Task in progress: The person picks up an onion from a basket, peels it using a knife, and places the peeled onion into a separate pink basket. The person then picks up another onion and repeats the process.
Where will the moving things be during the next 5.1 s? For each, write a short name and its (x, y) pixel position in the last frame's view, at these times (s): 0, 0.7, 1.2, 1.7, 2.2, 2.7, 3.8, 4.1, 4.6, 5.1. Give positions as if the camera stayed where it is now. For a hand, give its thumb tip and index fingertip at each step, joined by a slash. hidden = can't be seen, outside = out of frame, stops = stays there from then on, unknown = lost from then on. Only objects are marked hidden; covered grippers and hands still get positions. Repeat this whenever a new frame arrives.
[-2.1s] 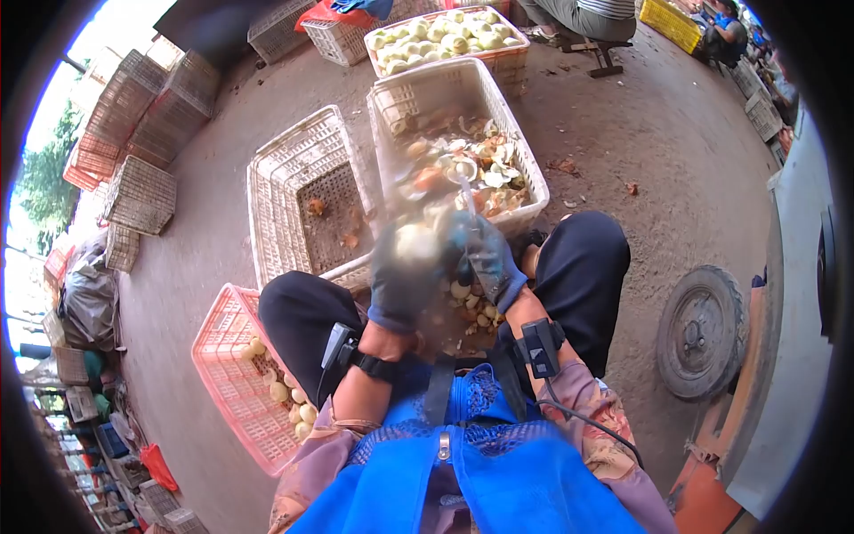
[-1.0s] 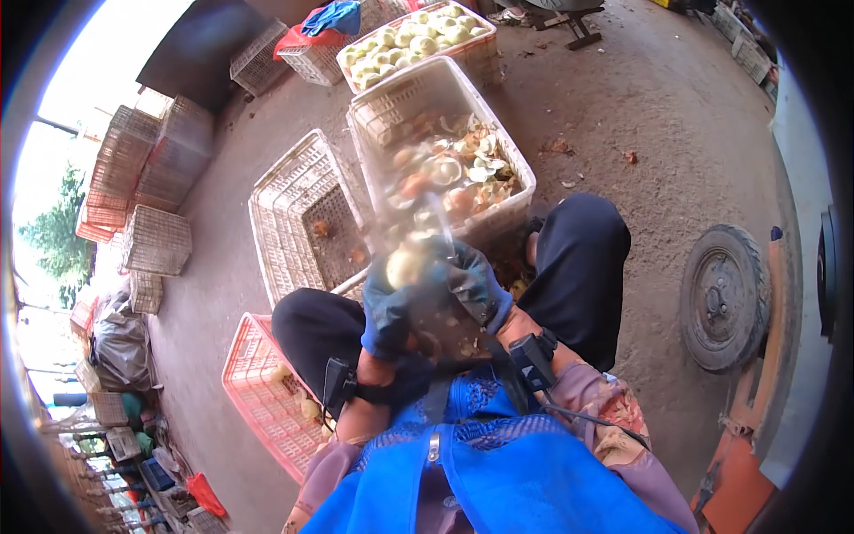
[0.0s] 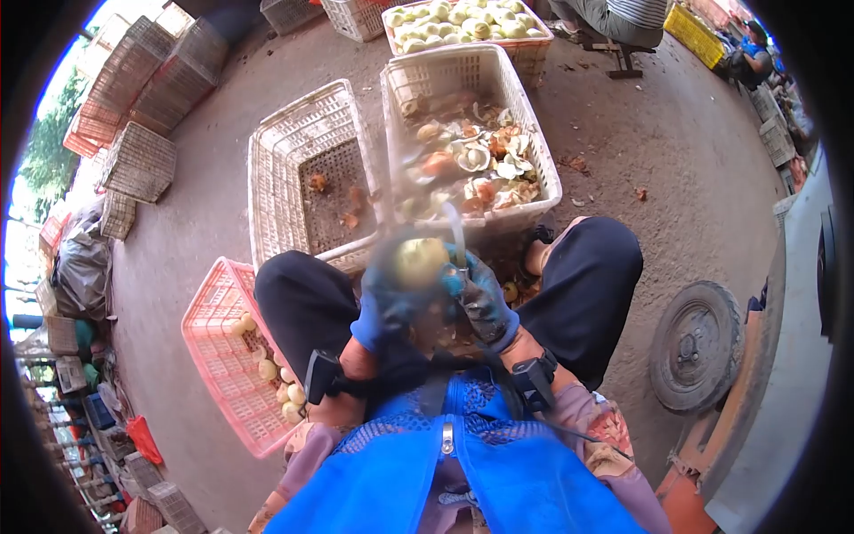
pale peeled onion: (420, 260) (435, 278) (429, 258) (425, 257) (420, 250) (426, 252) (451, 276) (455, 274) (446, 271) (446, 257)
small paring knife: (455, 230) (462, 230) (466, 230) (452, 257) (444, 269) (459, 252) (479, 245) (484, 244) hidden hidden
left hand: (438, 283)/(412, 235) (437, 295)/(436, 256) (432, 276)/(413, 236) (426, 275)/(424, 247) (429, 270)/(407, 241) (431, 274)/(407, 238) (447, 302)/(438, 257) (456, 305)/(442, 260) (458, 293)/(434, 249) (452, 283)/(442, 232)
right hand: (445, 271)/(435, 250) (482, 239)/(481, 229) (460, 265)/(449, 247) (466, 279)/(457, 303) (447, 291)/(439, 292) (464, 269)/(462, 249) (471, 281)/(466, 275) (475, 268)/(469, 260) (467, 262)/(462, 261) (470, 251)/(466, 240)

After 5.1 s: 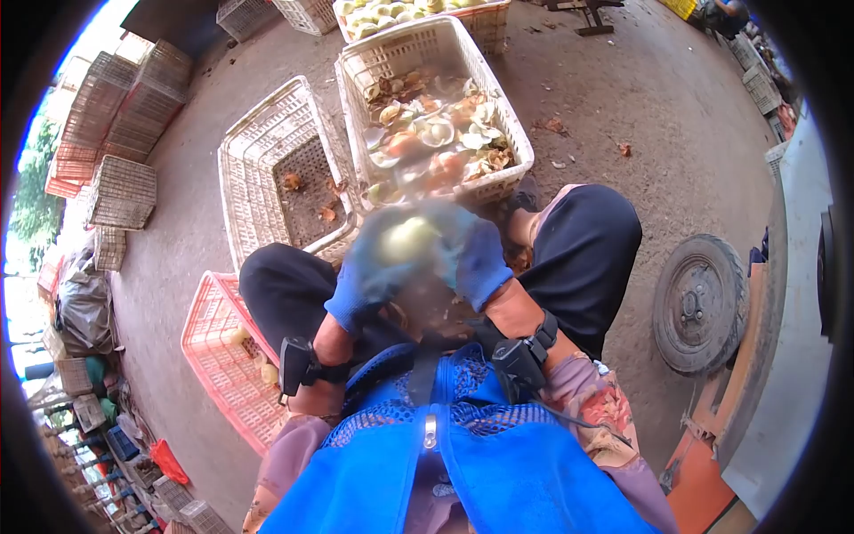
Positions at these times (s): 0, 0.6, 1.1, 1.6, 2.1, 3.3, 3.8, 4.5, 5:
pale peeled onion: (408, 240) (373, 206) (399, 223) (391, 214) (372, 212) hidden hidden hidden (241, 349)
brown-skinned onion: (291, 182) (291, 182) (291, 182) (291, 182) (291, 182) (291, 182) (297, 184) (269, 143) (332, 224)
small paring knife: hidden (472, 110) hidden hidden hidden hidden hidden (350, 135) (354, 236)
left hand: (418, 267)/(402, 216) (372, 225)/(367, 194) (405, 239)/(393, 200) (401, 229)/(394, 198) (350, 204)/(370, 190) (278, 193)/(276, 194) (306, 185)/(292, 177) (257, 151)/(279, 135) (319, 226)/(331, 221)
right hand: (430, 231)/(424, 221) (449, 152)/(453, 144) (417, 220)/(406, 211) (427, 210)/(421, 221) (412, 227)/(409, 211) (430, 133)/(449, 117) (429, 145)/(457, 135) (366, 178)/(366, 155) (364, 262)/(368, 251)

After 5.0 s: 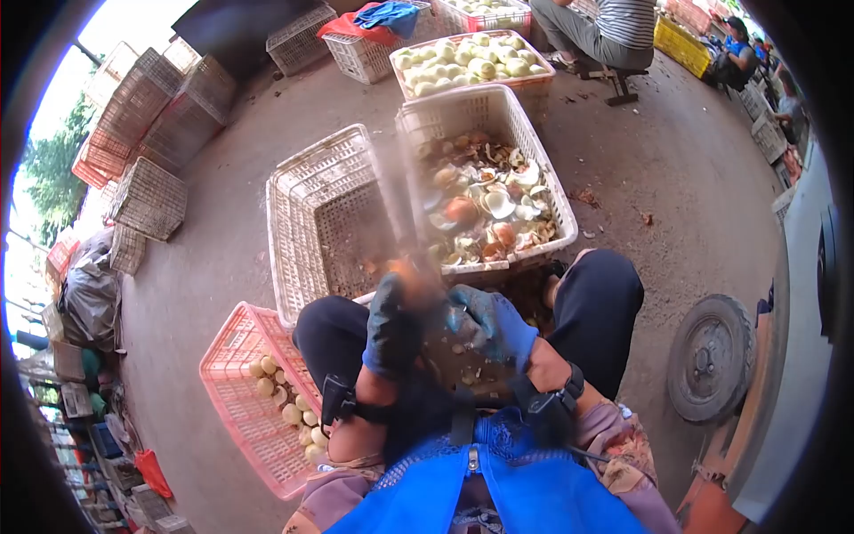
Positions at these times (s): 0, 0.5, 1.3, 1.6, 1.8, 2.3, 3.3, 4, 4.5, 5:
brown-skinned onion: (412, 279) (425, 281) (440, 283) (439, 276) (444, 269) (453, 256) (455, 253) (457, 244) (467, 238) (454, 244)
small paring knife: (440, 294) (452, 297) hidden hidden hidden hidden hidden hidden hidden (524, 209)
left hand: (404, 280)/(415, 277) (402, 263)/(434, 266) (451, 280)/(445, 276) (452, 270)/(446, 271) (460, 269)/(455, 268) (458, 255)/(458, 258) (453, 254)/(451, 249) (460, 257)/(455, 235) (461, 266)/(468, 245) (468, 255)/(465, 237)
right hand: (450, 319)/(451, 309) (455, 324)/(453, 312) (461, 305)/(466, 293) (466, 289)/(468, 281) (460, 288)/(463, 283) (480, 269)/(480, 260) (481, 272)/(479, 264) (481, 249)/(478, 250) (489, 242)/(480, 239) (511, 231)/(515, 218)

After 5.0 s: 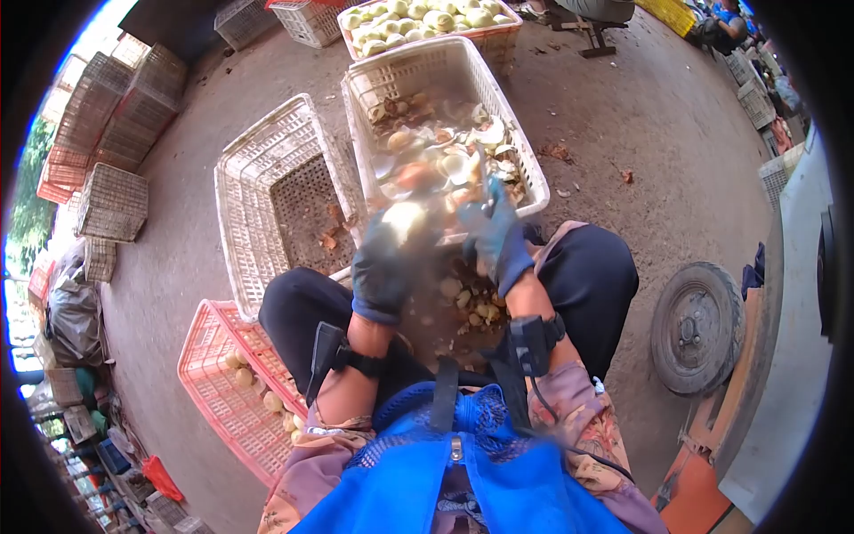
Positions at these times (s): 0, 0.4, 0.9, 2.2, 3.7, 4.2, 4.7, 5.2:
brown-skinned onion: (403, 223) (411, 216) (383, 239) (393, 237) (405, 219) (409, 233) (393, 235) (406, 236)
small paring knife: (484, 176) hidden hidden hidden hidden hidden (499, 166) (453, 213)
left hand: (420, 235)/(415, 214) (419, 242)/(412, 221) (354, 217)/(384, 217) (381, 227)/(394, 232) (405, 224)/(409, 213) (418, 248)/(418, 230) (418, 250)/(403, 211) (421, 260)/(401, 207)
right hand: (469, 203)/(475, 187) (431, 234)/(429, 209) (426, 275)/(421, 252) (436, 271)/(433, 257) (444, 224)/(440, 218) (437, 223)/(444, 216) (476, 196)/(482, 181) (436, 256)/(426, 212)

